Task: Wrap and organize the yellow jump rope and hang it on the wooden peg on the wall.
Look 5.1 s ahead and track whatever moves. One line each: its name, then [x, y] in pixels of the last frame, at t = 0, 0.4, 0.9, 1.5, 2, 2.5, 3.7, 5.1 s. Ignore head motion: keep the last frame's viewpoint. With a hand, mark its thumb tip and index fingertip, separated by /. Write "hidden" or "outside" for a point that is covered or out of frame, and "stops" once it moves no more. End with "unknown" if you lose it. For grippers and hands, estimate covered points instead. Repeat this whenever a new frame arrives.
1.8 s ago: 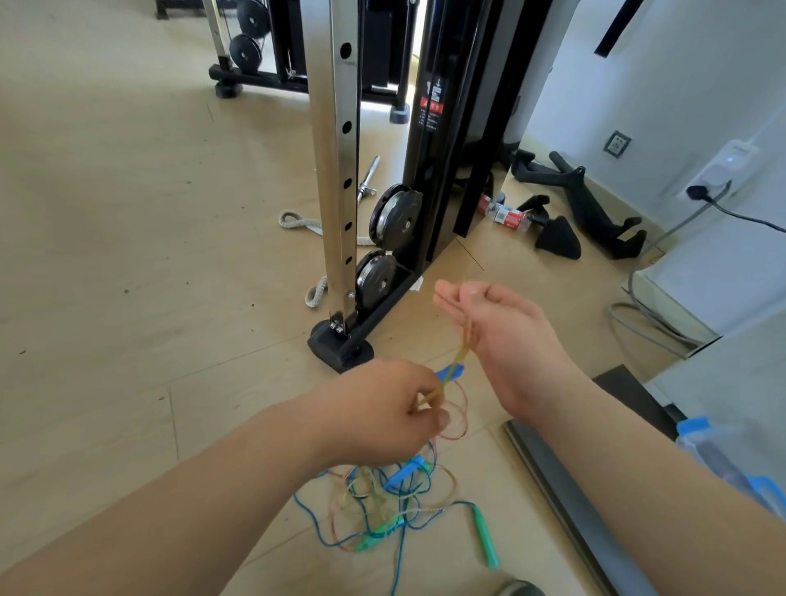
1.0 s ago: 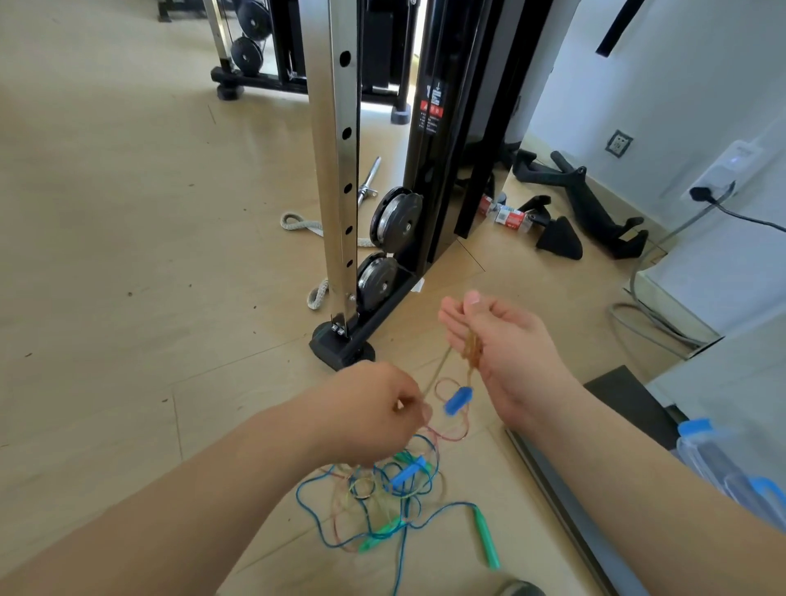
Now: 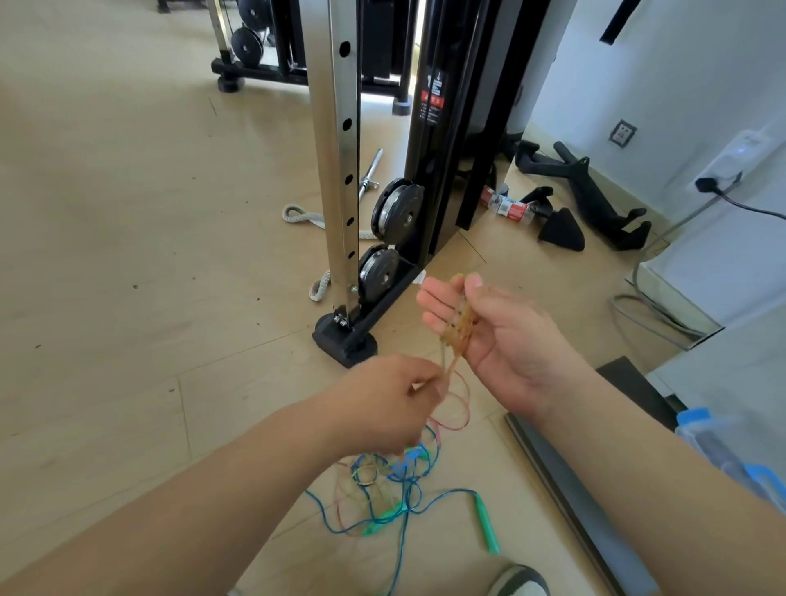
yellow jump rope with blue handles: [459, 332] [457, 354] [452, 328] [412, 350] [457, 363] [447, 331] [455, 337] [469, 348]
left hand: [445, 382]/[443, 401] [422, 319]/[428, 335] [424, 379]/[421, 393] [381, 290]/[374, 318] [458, 384]/[444, 408] [394, 319]/[390, 358] [450, 406]/[443, 413] [403, 337]/[412, 339]
right hand: [463, 283]/[442, 291] [439, 321]/[434, 342] [458, 283]/[435, 294] [401, 329]/[420, 356] [432, 308]/[448, 333] [441, 284]/[422, 321] [453, 288]/[438, 300] [447, 313]/[440, 332]

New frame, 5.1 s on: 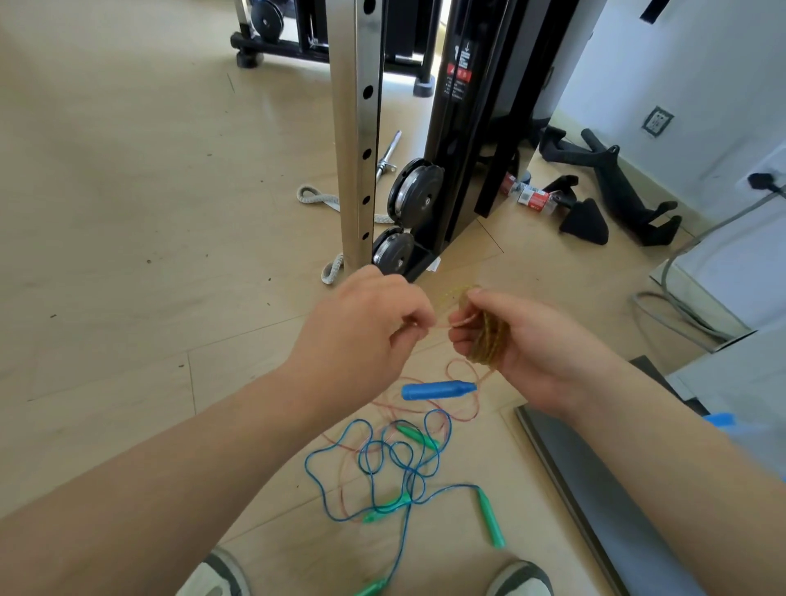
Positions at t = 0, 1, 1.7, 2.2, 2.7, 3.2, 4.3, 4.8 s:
yellow jump rope with blue handles: [488, 337] [465, 335] [459, 345] [460, 319] [444, 350] [444, 324] [437, 359] [424, 374]
left hand: [417, 321]/[427, 324] [409, 304]/[420, 318] [422, 290]/[410, 305] [423, 362]/[406, 397] [399, 260]/[410, 267] [394, 316]/[402, 354] [393, 350]/[429, 292] [401, 373]/[406, 348]
right hand: [465, 298]/[457, 318] [448, 284]/[425, 307] [430, 299]/[427, 336] [450, 276]/[439, 285] [432, 320]/[425, 358] [452, 265]/[435, 291] [404, 351]/[415, 364] [405, 387]/[418, 366]

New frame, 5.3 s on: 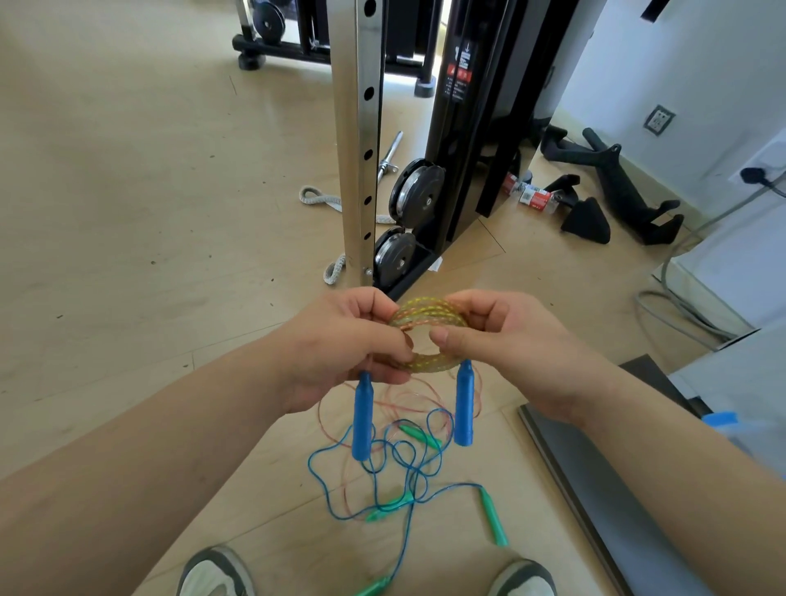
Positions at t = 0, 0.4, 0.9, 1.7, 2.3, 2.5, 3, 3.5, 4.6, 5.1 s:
yellow jump rope with blue handles: [422, 334] [439, 371] [415, 387] [418, 360] [430, 353] [441, 351] [421, 368] [408, 386] [402, 364] [423, 382]
left hand: [408, 361]/[409, 335] [376, 358]/[379, 364] [360, 313]/[375, 314] [398, 327]/[401, 335] [438, 394]/[436, 337] [437, 418]/[434, 361] [332, 370]/[363, 352] [406, 386]/[427, 358] [389, 360]/[398, 363] [417, 390]/[426, 382]
right hand: [438, 341]/[427, 321] [445, 339]/[430, 335] [425, 350]/[403, 348] [421, 326]/[401, 319] [439, 328]/[423, 318] [452, 323]/[443, 316] [426, 344]/[427, 344] [414, 372]/[396, 350] [450, 351]/[449, 360] [452, 318]/[453, 323]

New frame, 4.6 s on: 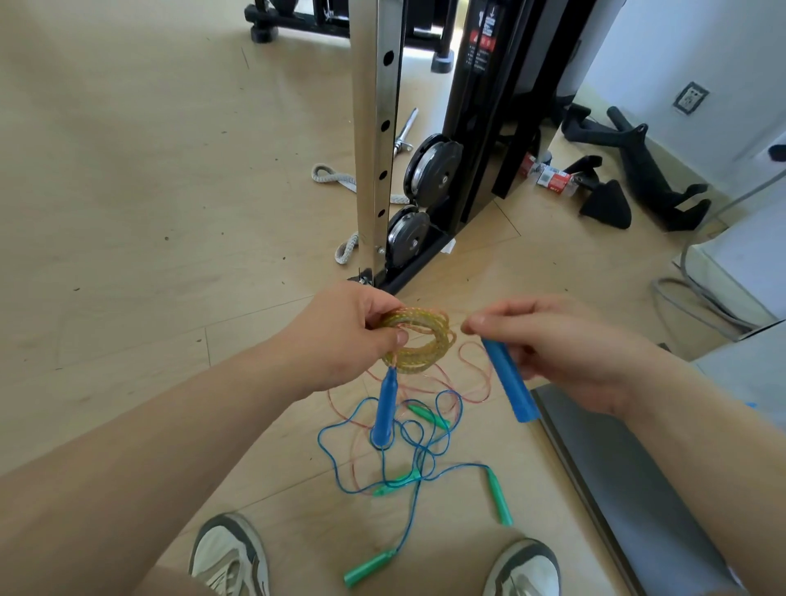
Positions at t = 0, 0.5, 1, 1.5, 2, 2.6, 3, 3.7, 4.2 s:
yellow jump rope with blue handles: [416, 340] [437, 358] [423, 338] [427, 328] [439, 326] [435, 332] [440, 327] [646, 118] hidden
left hand: [403, 336]/[412, 340] [431, 367]/[440, 359] [422, 344]/[432, 330] [424, 333]/[427, 323] [432, 332]/[439, 323] [420, 324]/[433, 311] [419, 315]/[437, 304] [624, 105]/[667, 86] unknown
right hand: [466, 329]/[464, 337] [469, 295]/[470, 300] [443, 307]/[460, 304] [460, 298]/[445, 297] [448, 315]/[466, 291] [465, 368]/[443, 327] [493, 349]/[479, 332] [648, 86]/[672, 149] unknown

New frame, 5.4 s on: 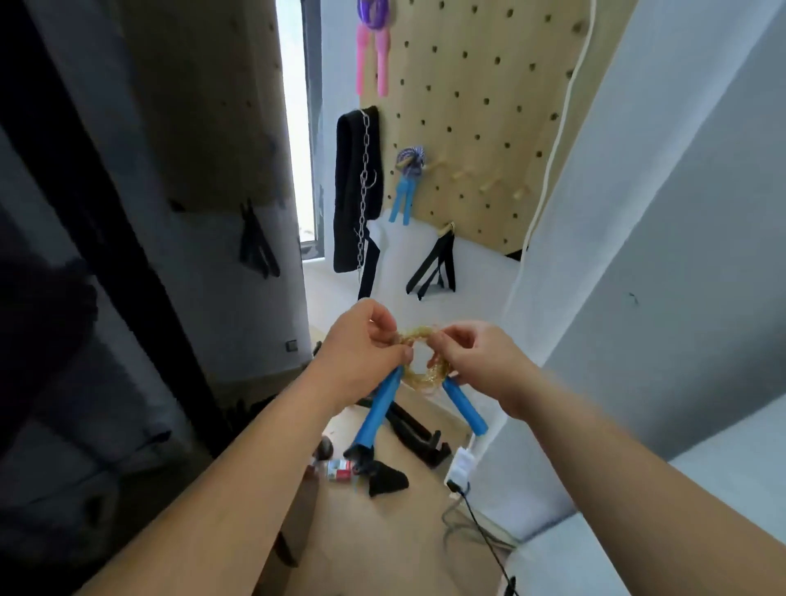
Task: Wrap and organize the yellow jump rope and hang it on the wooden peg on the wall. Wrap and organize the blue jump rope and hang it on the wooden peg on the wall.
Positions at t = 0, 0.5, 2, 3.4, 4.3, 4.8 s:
yellow jump rope with blue handles: [422, 362] [427, 200] [436, 165] hidden hidden hidden
left hand: [409, 350]/[395, 328] [416, 202]/[410, 192] [415, 165]/[427, 161] [255, 595]/[263, 593] outside outside
right hand: [430, 331]/[425, 343] [434, 183]/[429, 191] [441, 160]/[446, 156] [275, 494]/[281, 497] outside unknown

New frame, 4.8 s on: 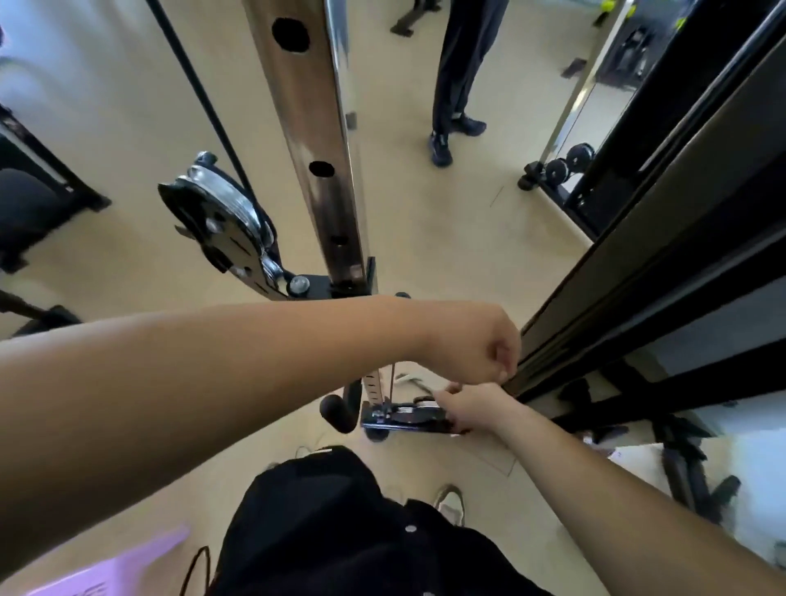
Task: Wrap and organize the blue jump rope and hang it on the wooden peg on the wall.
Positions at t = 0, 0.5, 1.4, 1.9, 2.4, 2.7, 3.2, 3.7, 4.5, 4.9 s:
blue jump rope with green handles: hidden [310, 496] [310, 496] [310, 496] [310, 496] [310, 496] [315, 501] [274, 494] [270, 488] [286, 482]
left hand: [500, 365]/[507, 373] [399, 423]/[403, 430] [252, 518]/[251, 524] [279, 499]/[280, 504] [280, 513]/[281, 511] [273, 520]/[283, 518] [321, 498]/[318, 494] [309, 480]/[300, 479] [304, 489]/[299, 491] [302, 474]/[297, 476]

